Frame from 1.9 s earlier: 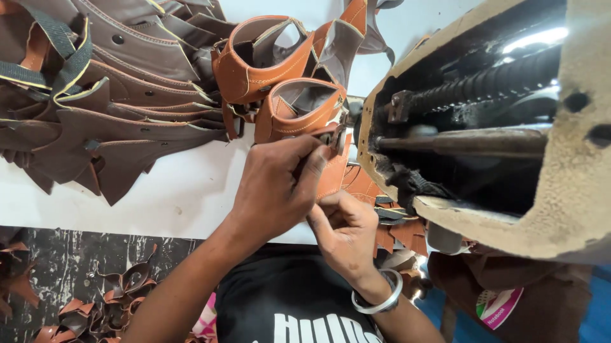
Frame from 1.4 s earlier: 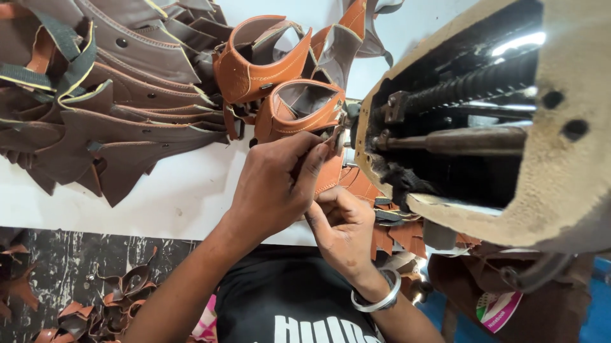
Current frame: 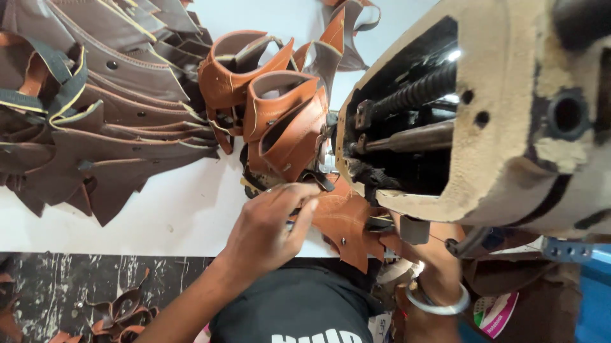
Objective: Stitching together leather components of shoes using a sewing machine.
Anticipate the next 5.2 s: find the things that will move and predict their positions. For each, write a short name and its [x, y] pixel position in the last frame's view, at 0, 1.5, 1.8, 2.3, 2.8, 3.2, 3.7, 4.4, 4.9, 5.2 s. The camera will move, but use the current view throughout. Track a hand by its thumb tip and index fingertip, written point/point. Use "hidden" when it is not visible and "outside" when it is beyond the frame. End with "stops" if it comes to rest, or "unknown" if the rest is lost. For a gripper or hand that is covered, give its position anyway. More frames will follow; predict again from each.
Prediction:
tan leather shoe upper: [294, 143] [294, 143] [294, 143] [294, 143] [261, 141] [274, 132] stops
tan leather shoe upper: [344, 217] [260, 52] [229, 85] [274, 206] [312, 208] [318, 217] [317, 191] [313, 167] [314, 106] [270, 109]
left hand: [313, 204]/[313, 192] [316, 110]/[301, 109] [306, 120]/[301, 117] [352, 328]/[351, 312] [271, 150]/[262, 116] [283, 195]/[274, 160] [314, 201]/[316, 202] [308, 155]/[305, 165] [313, 106]/[309, 126] [280, 179]/[258, 148]
right hand: [393, 210]/[391, 197] [334, 179]/[340, 157] [322, 199]/[318, 187] [274, 263]/[266, 248] [340, 262]/[333, 255] [381, 270]/[382, 255] [317, 213]/[315, 211] [297, 214]/[302, 212] [297, 176]/[293, 165] [350, 184]/[348, 181]

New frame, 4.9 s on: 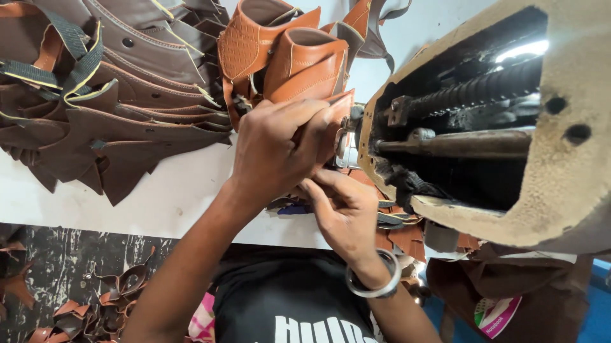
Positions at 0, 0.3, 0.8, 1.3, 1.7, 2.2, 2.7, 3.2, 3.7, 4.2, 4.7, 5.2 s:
tan leather shoe upper: [304, 52] [304, 52] [317, 10] hidden hidden hidden hidden hidden hidden hidden hidden hidden
tan leather shoe upper: [310, 83] [310, 83] [333, 57] hidden hidden hidden hidden hidden hidden hidden hidden hidden
tan leather shoe upper: [332, 114] [287, 115] stops
tan leather shoe upper: hidden [348, 212] [347, 211] [318, 297] [266, 122] [266, 94] [266, 58] [283, 184] [318, 185] [321, 180] [331, 148] [304, 121]
left hand: [329, 111]/[323, 131] [290, 184]/[268, 151] [308, 69]/[286, 12] [303, 231]/[295, 211] [317, 175]/[307, 164] [322, 148]/[315, 140] [326, 111]/[319, 114] [366, 267]/[363, 249] [318, 165]/[317, 171] [321, 159]/[321, 164] [334, 122]/[324, 144] [341, 150]/[327, 124]
right hand: [307, 181]/[303, 169] [359, 189]/[356, 185] [408, 212]/[409, 198] [414, 278]/[424, 263] [330, 214]/[338, 192] [337, 198]/[342, 178] [317, 205]/[315, 189] [303, 262]/[288, 236] [320, 209]/[328, 204] [297, 218]/[306, 221] [305, 192]/[307, 192] [384, 205]/[385, 187]

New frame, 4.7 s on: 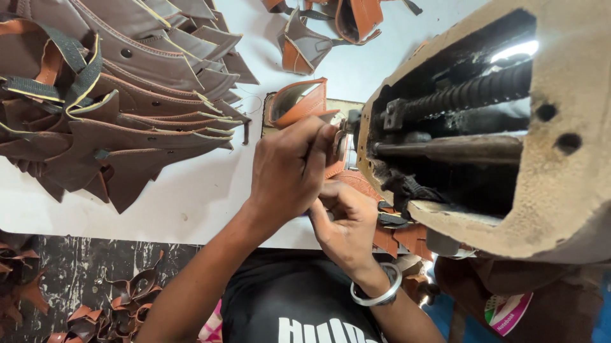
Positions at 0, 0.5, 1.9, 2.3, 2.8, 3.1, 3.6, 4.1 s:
tan leather shoe upper: [330, 152] [318, 99] stops
tan leather shoe upper: hidden [350, 205] [265, 97] [269, 63] [288, 196] [309, 183] [322, 190] [327, 162]
left hand: [333, 126]/[324, 148] [340, 155]/[325, 129] [320, 152]/[308, 135] [327, 120]/[312, 105] [367, 249]/[373, 252] [344, 257]/[338, 244] [321, 172]/[315, 189] [328, 136]/[327, 149]
right hand: [308, 196]/[309, 196] [389, 207]/[389, 189] [332, 196]/[336, 177] [342, 192]/[344, 173] [296, 265]/[283, 240] [344, 249]/[343, 239] [306, 223]/[307, 219] [313, 199]/[312, 198]

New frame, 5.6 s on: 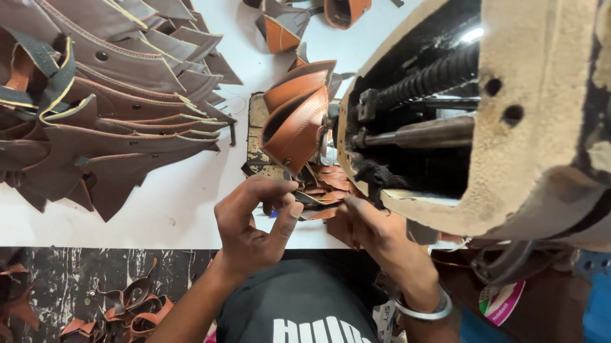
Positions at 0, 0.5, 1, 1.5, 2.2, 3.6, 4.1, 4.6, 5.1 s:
tan leather shoe upper: [336, 214] [375, 223] [371, 256] [250, 136] [247, 71] [237, 46] [233, 53] [263, 177] [309, 205]
left hand: [298, 202]/[290, 187] [341, 257]/[337, 250] outside/[406, 299] [296, 182]/[295, 170] [304, 134]/[303, 123] [308, 119]/[299, 111] [305, 119]/[298, 113] [287, 166]/[317, 186] [309, 224]/[311, 212]
right hand: [343, 213]/[346, 192] [402, 208]/[408, 200] [393, 239]/[398, 230] [321, 208]/[330, 186] [321, 180]/[321, 160] [556, 211]/outside [459, 234]/[487, 228] [226, 255]/[225, 215] [332, 217]/[324, 222]

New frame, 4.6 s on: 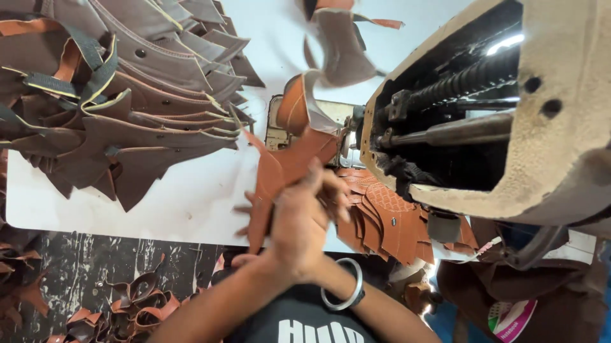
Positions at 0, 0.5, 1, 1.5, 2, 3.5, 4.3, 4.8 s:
tan leather shoe upper: [284, 176] [329, 205] [330, 177] [328, 169] [336, 122] [304, 107] stops
tan leather shoe upper: hidden hidden hidden hidden hidden [270, 108] [274, 68] [285, 174]
left hand: [311, 166]/[338, 187] [330, 223]/[333, 211] [322, 162]/[324, 158] [322, 154]/[321, 149] [335, 105]/[336, 105] [321, 156]/[309, 139] [333, 106]/[317, 104] [326, 193]/[347, 211]
right hand: [245, 249]/[246, 210] [349, 218]/[341, 223] [311, 210]/[310, 209] [309, 206]/[312, 212] [317, 177]/[314, 171] [337, 197]/[349, 172] [335, 192]/[335, 176] [267, 258]/[262, 218]

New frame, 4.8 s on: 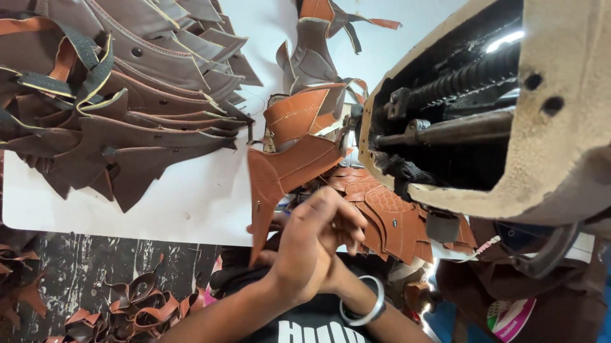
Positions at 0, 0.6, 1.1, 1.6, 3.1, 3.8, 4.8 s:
tan leather shoe upper: [284, 176] [315, 150] [331, 171] [338, 145] [284, 100] stops
tan leather shoe upper: hidden hidden hidden hidden [314, 276] [272, 104] [285, 184]
left hand: [325, 195]/[347, 214] [331, 191]/[333, 189] [326, 157]/[317, 170] [335, 122]/[327, 139] [357, 233]/[356, 211] [323, 152]/[325, 148] [303, 181]/[330, 198]
right hand: [266, 261]/[260, 221] [335, 202]/[335, 210] [312, 212]/[314, 212] [319, 185]/[317, 185] [384, 277]/[398, 245] [334, 197]/[343, 181] [286, 262]/[280, 230]

